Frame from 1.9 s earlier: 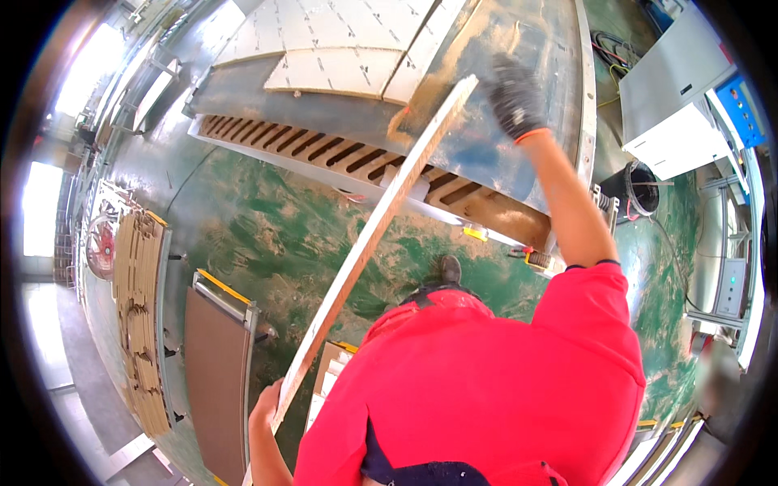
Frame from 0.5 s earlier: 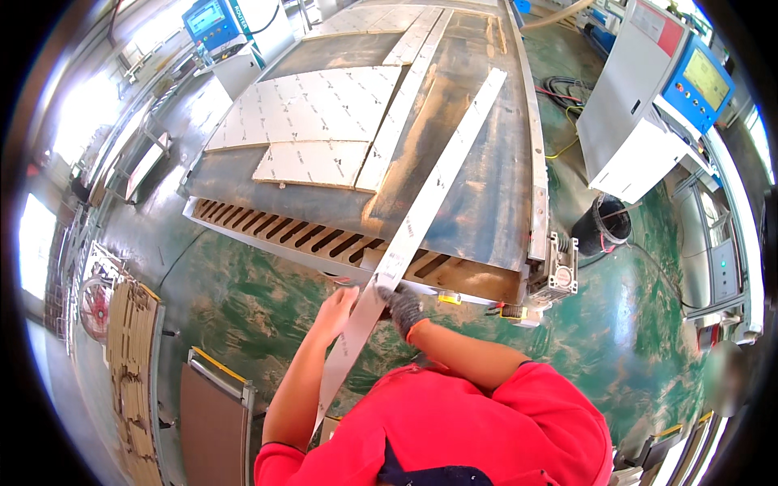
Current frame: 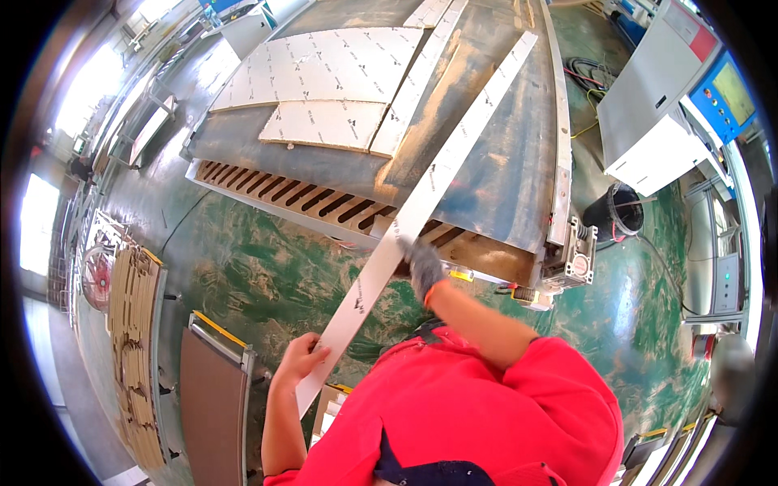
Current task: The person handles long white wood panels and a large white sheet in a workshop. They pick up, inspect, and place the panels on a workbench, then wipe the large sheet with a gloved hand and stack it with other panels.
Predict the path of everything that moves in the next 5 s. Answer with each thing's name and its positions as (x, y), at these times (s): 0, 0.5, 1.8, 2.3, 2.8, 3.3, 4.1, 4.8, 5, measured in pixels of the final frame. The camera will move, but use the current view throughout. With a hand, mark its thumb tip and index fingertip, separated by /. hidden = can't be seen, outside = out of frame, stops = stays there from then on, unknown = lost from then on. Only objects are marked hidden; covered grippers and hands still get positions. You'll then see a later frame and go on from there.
long narrow white wood strip: (411, 221) (454, 195) (520, 128) stops
long narrow white wood strip with label: (417, 75) (417, 75) (445, 42) (343, 200) (281, 253) (290, 252) (316, 256) (329, 236) (319, 261)
left hand: (330, 347)/(327, 341) (425, 219)/(423, 222) (395, 154)/(372, 146) (372, 265)/(352, 255) (360, 285)/(368, 280) (354, 301)/(363, 305) (313, 395)/(317, 393) (339, 281)/(339, 292) (324, 316)/(327, 327)
right hand: (405, 236)/(400, 239) (404, 289)/(398, 289) (478, 271)/(478, 276) (433, 214)/(434, 211) (339, 284)/(331, 262) (338, 292)/(329, 264) (339, 261)/(342, 250) (340, 254)/(342, 243) (362, 196)/(358, 178)

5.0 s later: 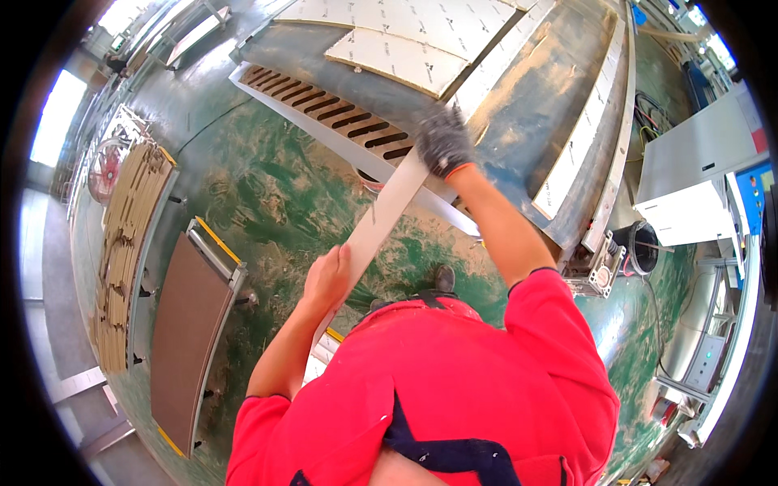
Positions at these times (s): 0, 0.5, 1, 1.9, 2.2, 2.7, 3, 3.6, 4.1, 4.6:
long narrow white wood strip: (586, 128) (586, 128) (586, 128) (586, 128) (586, 128) (586, 128) (586, 128) (586, 128) (586, 128) (599, 107)
long narrow white wood strip with label: (411, 173) (423, 163) (395, 195) (372, 218) (372, 217) (373, 217) (356, 242) (339, 260) (337, 273) (386, 204)
left hand: (345, 248)/(342, 261) (294, 339)/(296, 348) (283, 333)/(289, 344) (284, 335)/(285, 346) (296, 297)/(305, 309) (307, 298)/(309, 311) (263, 367)/(268, 384) (237, 391)/(242, 409) (241, 392)/(247, 409) (271, 332)/(277, 348)
right hand: (419, 140)/(419, 121) (374, 202)/(367, 175) (428, 128)/(424, 114) (424, 126)/(421, 109) (421, 128)/(419, 113) (414, 140)/(412, 124) (430, 127)/(426, 109) (444, 122)/(440, 108) (388, 174)/(386, 162) (540, 152)/(568, 141)

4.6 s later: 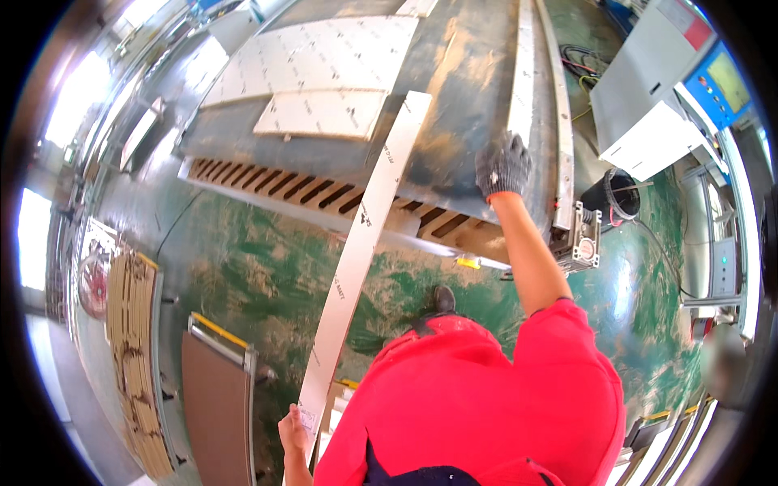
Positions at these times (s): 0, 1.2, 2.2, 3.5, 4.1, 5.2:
long narrow white wood strip: (523, 83) (495, 148) (471, 152) (448, 198) (394, 318) hidden
long narrow white wood strip with label: (356, 255) (412, 177) (408, 162) (445, 166) (437, 188) (437, 189)
left hand: (293, 407)/(304, 419) (377, 257)/(381, 256) (385, 209)/(371, 228) (392, 256)/(374, 252) (343, 350)/(342, 361) (290, 392)/(312, 386)
right hand: (478, 153)/(503, 131) (443, 255)/(446, 236) (391, 294)/(388, 287) (390, 280)/(383, 283) (395, 279)/(387, 279) (400, 258)/(395, 260)

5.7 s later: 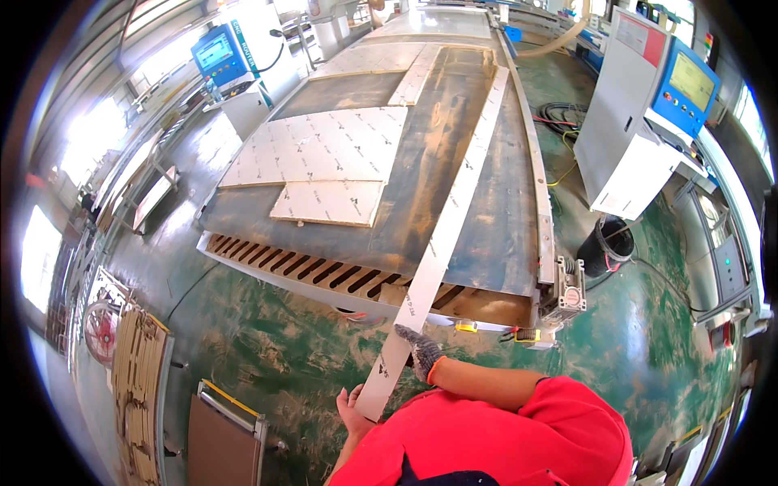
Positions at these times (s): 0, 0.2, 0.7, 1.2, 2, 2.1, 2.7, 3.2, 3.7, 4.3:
long narrow white wood strip with label: (440, 249) (441, 241) (446, 228) (443, 227) (442, 244) (441, 251) (465, 313) (647, 382) (692, 433) (705, 435)
left hand: (340, 389)/(361, 387) (348, 374)/(366, 373) (359, 371)/(367, 372) (352, 386)/(356, 392) (349, 419)/(346, 428) (340, 431)/(337, 442) (280, 426)/(276, 430) (437, 387)/(415, 373) (644, 354)/(636, 347) (693, 327)/(693, 326)
right hand: (400, 327)/(395, 332) (398, 327)/(392, 334) (414, 302)/(404, 311) (410, 305)/(404, 317) (435, 268)/(418, 271) (429, 270)/(416, 274) (462, 309)/(455, 294) (649, 385)/(646, 372) (700, 438)/(702, 428) (709, 440)/(708, 436)

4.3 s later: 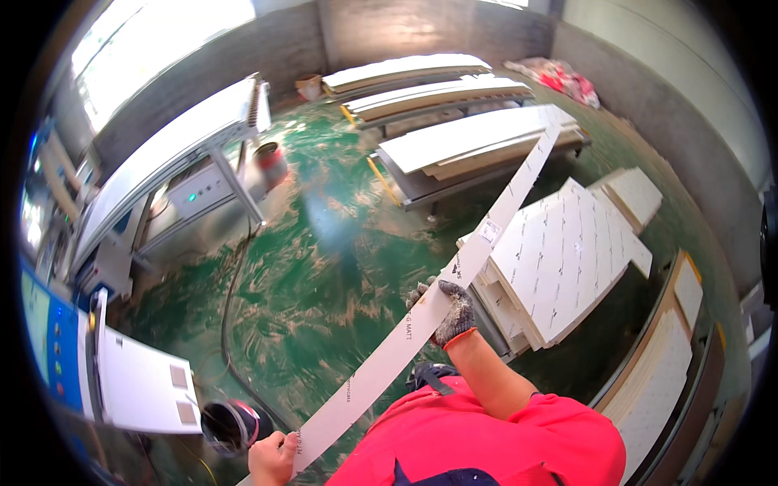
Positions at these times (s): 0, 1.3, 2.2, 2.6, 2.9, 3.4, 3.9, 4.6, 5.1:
long narrow white wood strip with label: (435, 301) (360, 136) (369, 87) (362, 77) (382, 78) (414, 90) (419, 96) (411, 100) (406, 104)
left hand: (289, 444)/(287, 442) (277, 150)/(269, 160) (317, 78)/(310, 83) (334, 68)/(327, 72) (355, 69)/(348, 74) (375, 77)/(369, 79) (379, 85)/(373, 87) (379, 92)/(374, 95) (382, 99)/(378, 98)
right hand: (443, 285)/(432, 281) (361, 104)/(357, 107) (374, 69)/(373, 71) (389, 65)/(386, 70) (406, 67)/(403, 72) (418, 76)/(414, 81) (420, 82)/(417, 87) (418, 88)/(419, 95) (413, 92)/(419, 99)

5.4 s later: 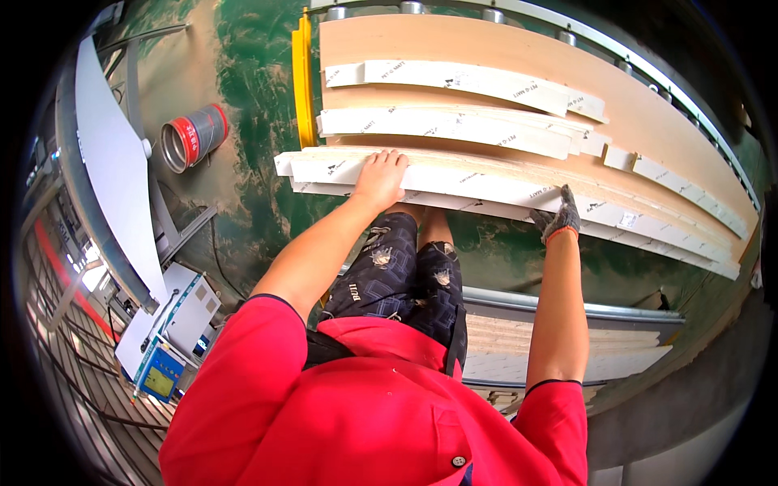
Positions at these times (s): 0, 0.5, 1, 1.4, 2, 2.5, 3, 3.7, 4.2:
long narrow white wood strip with label: (492, 187) (361, 149) (361, 149) (361, 149) hidden hidden hidden hidden hidden
left hand: (398, 191)/(402, 160) (381, 222)/(370, 206) (339, 319)/(345, 318) (310, 306)/(320, 307) (296, 323)/(301, 321) (316, 314)/(326, 313) (265, 370)/(270, 365) (306, 365)/(309, 361) (284, 391)/(287, 389)
right hand: (565, 184)/(557, 197) (513, 247)/(514, 234) (465, 173)/(469, 169) (297, 177)/(305, 171) (214, 197)/(219, 192) (215, 308)/(215, 306) (219, 281)/(221, 273) (251, 362)/(251, 360) (251, 355)/(252, 351)

